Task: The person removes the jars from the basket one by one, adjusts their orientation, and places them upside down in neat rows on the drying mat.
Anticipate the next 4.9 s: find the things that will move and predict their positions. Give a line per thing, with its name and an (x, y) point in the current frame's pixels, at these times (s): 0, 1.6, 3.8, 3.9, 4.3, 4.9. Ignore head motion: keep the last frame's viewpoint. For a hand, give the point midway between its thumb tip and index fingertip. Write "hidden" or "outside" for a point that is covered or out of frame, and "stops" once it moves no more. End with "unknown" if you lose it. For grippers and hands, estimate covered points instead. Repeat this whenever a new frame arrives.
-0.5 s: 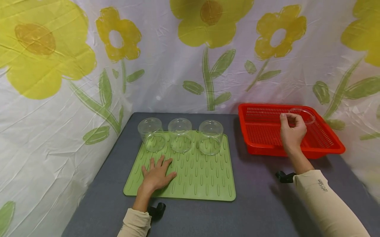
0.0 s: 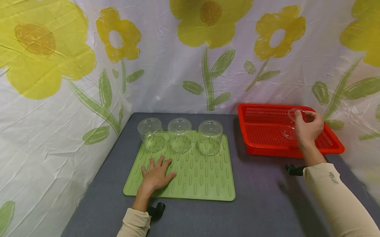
clear plastic jar: (296, 124) (295, 124) hidden hidden (287, 114) (278, 114)
right hand: (297, 111) (307, 113) unknown

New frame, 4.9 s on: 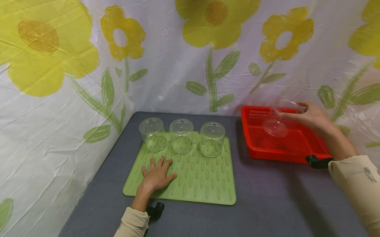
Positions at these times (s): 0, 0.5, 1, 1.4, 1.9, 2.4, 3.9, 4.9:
clear plastic jar: (283, 118) (277, 121) (268, 124) (266, 126) (256, 132) (243, 139) (227, 146) (224, 144)
right hand: (286, 108) (277, 111) (271, 114) (268, 116) (256, 123) (243, 131) (235, 141) (227, 149)

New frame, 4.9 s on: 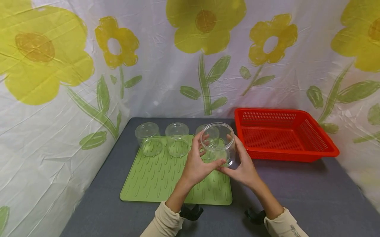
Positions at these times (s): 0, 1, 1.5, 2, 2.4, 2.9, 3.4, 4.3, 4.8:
clear plastic jar: (217, 145) (216, 145) (215, 149) (213, 152) (212, 153) (213, 152) (216, 153) (218, 153) (217, 156)
left hand: (210, 145) (205, 139) (213, 142) (214, 148) (211, 148) (205, 147) (206, 150) (208, 150) (216, 158)
right hand: (221, 150) (219, 150) (217, 153) (215, 155) (217, 155) (227, 147) (228, 145) (228, 146) (225, 151)

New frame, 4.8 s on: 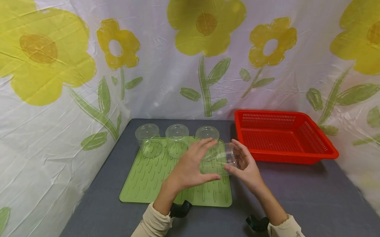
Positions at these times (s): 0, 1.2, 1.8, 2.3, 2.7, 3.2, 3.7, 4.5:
clear plastic jar: (217, 157) (214, 161) (211, 161) (211, 163) (210, 164) (209, 168) (210, 172) (210, 172)
left hand: (215, 159) (207, 160) (201, 160) (192, 160) (176, 158) (164, 164) (165, 173) (165, 173)
right hand: (225, 152) (219, 157) (212, 157) (211, 158) (210, 159) (210, 162) (211, 166) (210, 166)

